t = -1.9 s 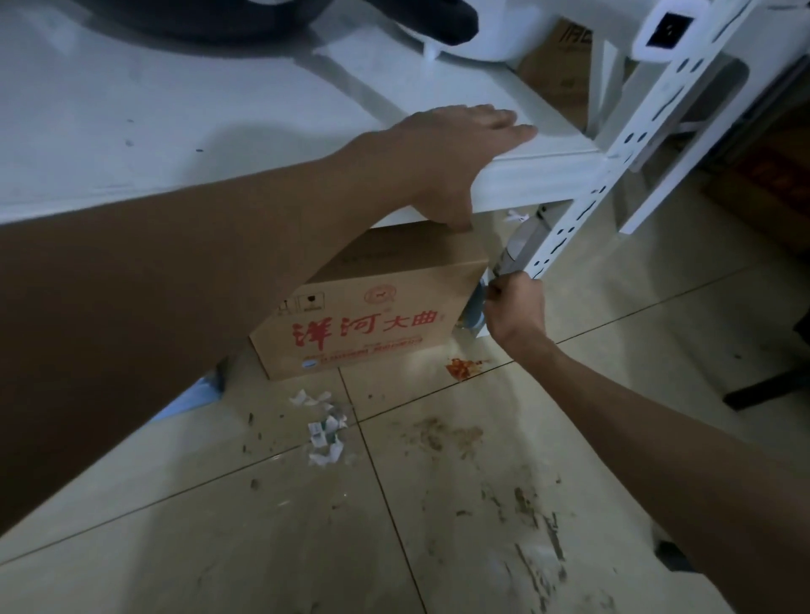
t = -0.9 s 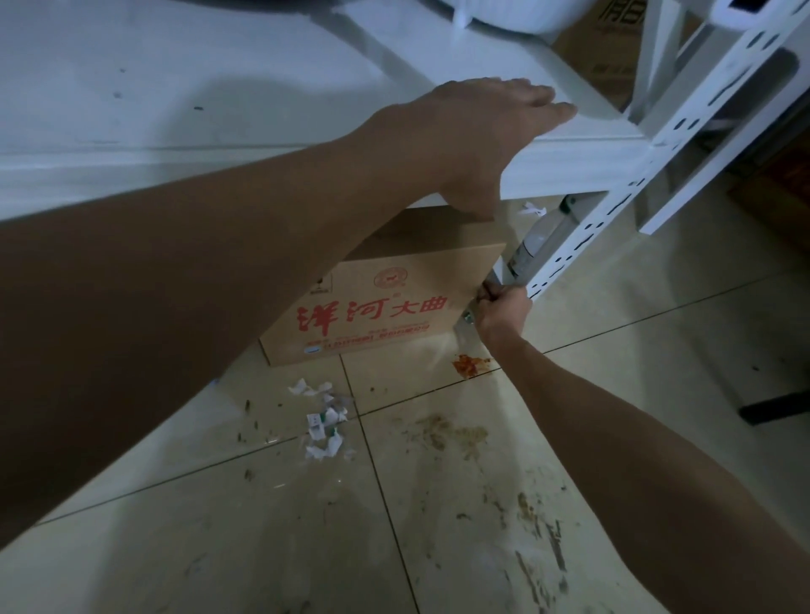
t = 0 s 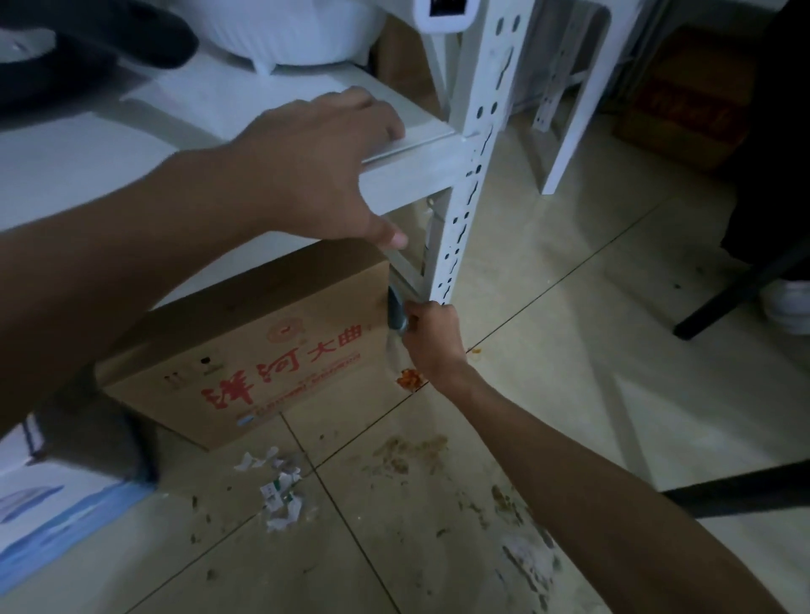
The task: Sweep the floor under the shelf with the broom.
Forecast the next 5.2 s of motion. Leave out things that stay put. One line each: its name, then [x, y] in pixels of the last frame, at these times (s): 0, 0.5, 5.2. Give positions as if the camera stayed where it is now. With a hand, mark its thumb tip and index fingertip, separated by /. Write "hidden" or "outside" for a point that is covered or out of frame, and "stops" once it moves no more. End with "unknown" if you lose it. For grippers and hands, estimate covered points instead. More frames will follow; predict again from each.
left hand: [410, 236]/[400, 122] [456, 204]/[457, 112] unknown
right hand: [424, 329]/[405, 322] [397, 312]/[386, 303] unknown

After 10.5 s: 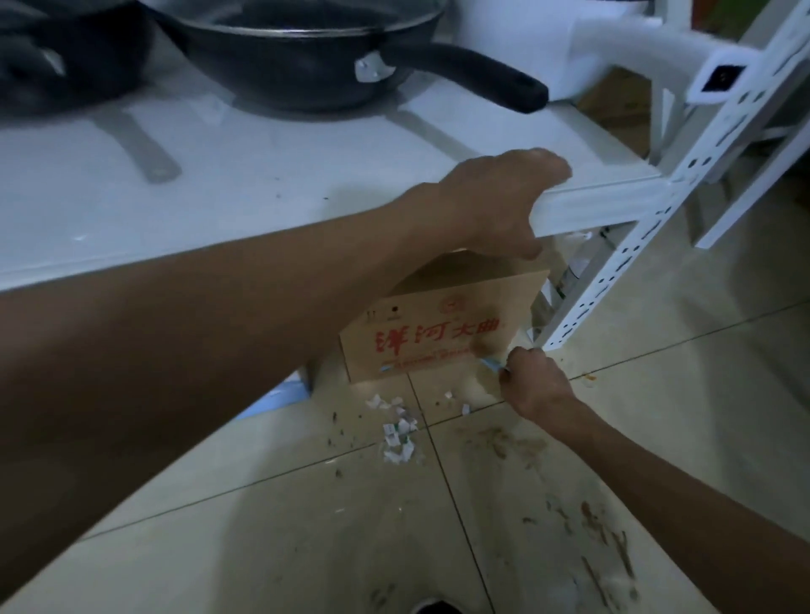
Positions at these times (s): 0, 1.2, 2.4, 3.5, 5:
small blue hand broom with yellow bristles: hidden [394, 370] hidden hidden [278, 430]

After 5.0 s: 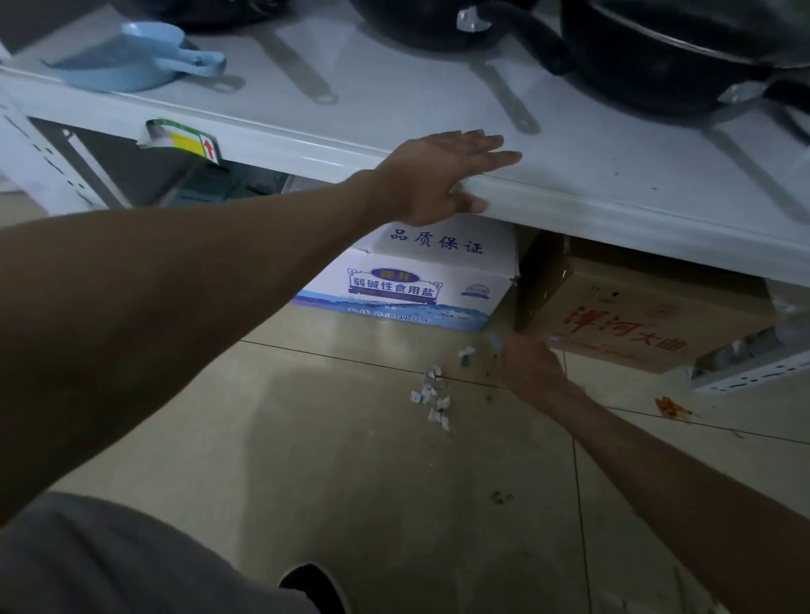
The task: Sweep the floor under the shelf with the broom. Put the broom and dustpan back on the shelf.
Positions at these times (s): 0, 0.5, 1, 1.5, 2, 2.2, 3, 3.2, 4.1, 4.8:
small blue hand broom with yellow bristles: [495, 343] [421, 368] [479, 345] [465, 368] [450, 395] [471, 369] [488, 158] [485, 151] [475, 145] [464, 134]
pile of white paper scraps: [434, 395] [434, 395] [434, 395] [401, 384] [396, 406] stops
left hand: [481, 202]/[512, 146] [481, 201]/[514, 146] [479, 204]/[512, 147] [477, 202]/[511, 145] [483, 204]/[514, 144] [490, 187]/[515, 139] [491, 216]/[520, 86] [484, 196]/[511, 97] [485, 171]/[477, 114] [451, 158]/[446, 87]
right hand: [501, 344]/[499, 344] [430, 394]/[424, 394] [491, 363]/[485, 361] [401, 404]/[399, 392] [468, 376]/[470, 384] [508, 347]/[510, 367] [561, 153]/[550, 169] [555, 149]/[542, 160] [519, 133]/[521, 138] [500, 137]/[508, 118]

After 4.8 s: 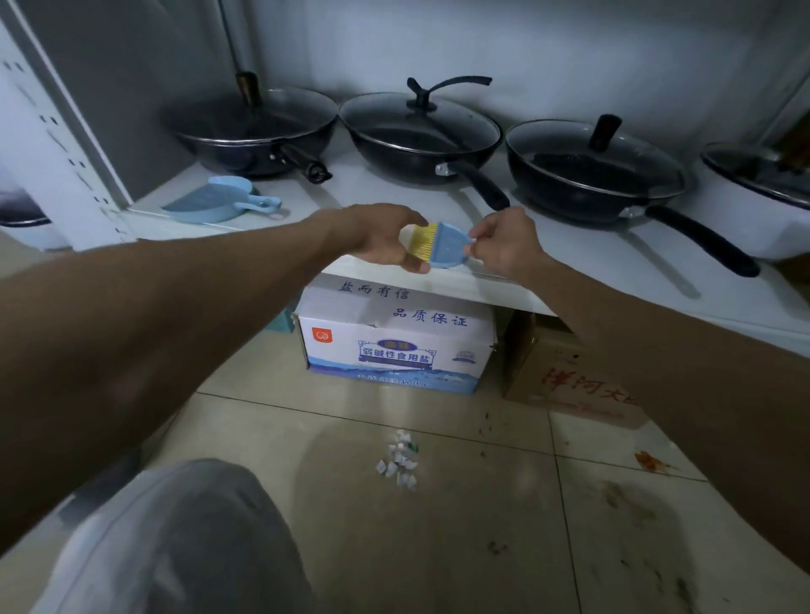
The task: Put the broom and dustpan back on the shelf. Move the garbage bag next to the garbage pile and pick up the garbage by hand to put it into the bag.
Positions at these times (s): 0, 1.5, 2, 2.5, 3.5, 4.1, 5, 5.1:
bin lined with a white and red garbage bag: hidden [2, 437] [46, 421] [192, 403] [283, 408] [285, 419] stops
left hand: [430, 266]/[426, 221] outside outside [100, 423]/[104, 421] [207, 420]/[197, 423] [345, 341]/[330, 309] [406, 491]/[376, 456] [414, 489]/[379, 459]
right hand: [465, 249]/[470, 237] [45, 376]/[68, 368] [115, 367]/[121, 353] [251, 373]/[259, 356] [339, 384]/[352, 387] [417, 372]/[430, 376] [434, 468]/[428, 437] [422, 468]/[417, 438]

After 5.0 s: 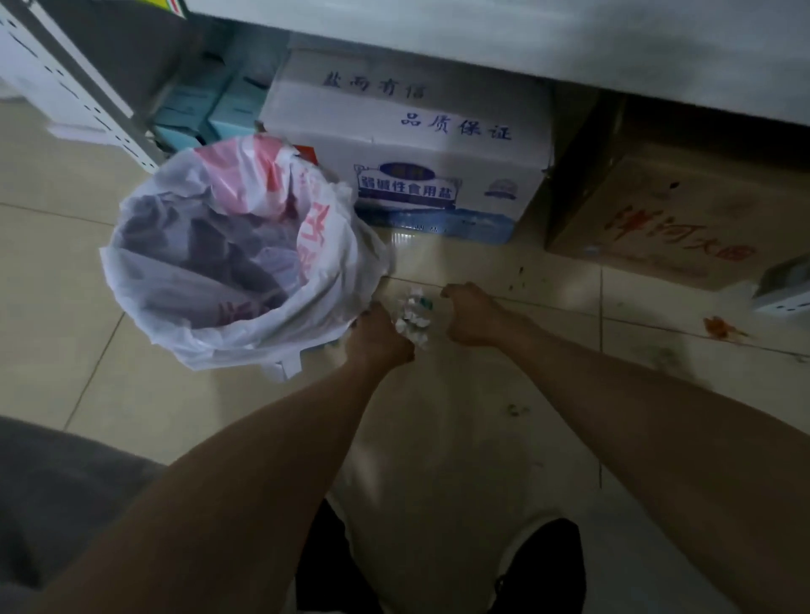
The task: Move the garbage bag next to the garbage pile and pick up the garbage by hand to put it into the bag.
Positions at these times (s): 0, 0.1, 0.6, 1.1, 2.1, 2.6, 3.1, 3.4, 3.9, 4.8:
pile of white paper scraps: [414, 318] [414, 318] [413, 304] [418, 316] [435, 247] [309, 198] [242, 236] hidden hidden hidden
left hand: [414, 353]/[379, 314] [423, 351]/[384, 316] [416, 322]/[395, 303] [408, 316]/[403, 315] [411, 248]/[410, 257] [235, 176]/[239, 175] [186, 220]/[175, 226] [207, 231]/[194, 233] [295, 206]/[294, 174] [420, 354]/[410, 308]
right hand: [449, 329]/[445, 293] [435, 328]/[431, 294] [405, 313]/[406, 293] [428, 316]/[428, 309] [451, 249]/[451, 238] [333, 185]/[330, 192] [242, 227]/[240, 222] [249, 241]/[254, 221] [374, 189]/[357, 181] [438, 328]/[440, 300]

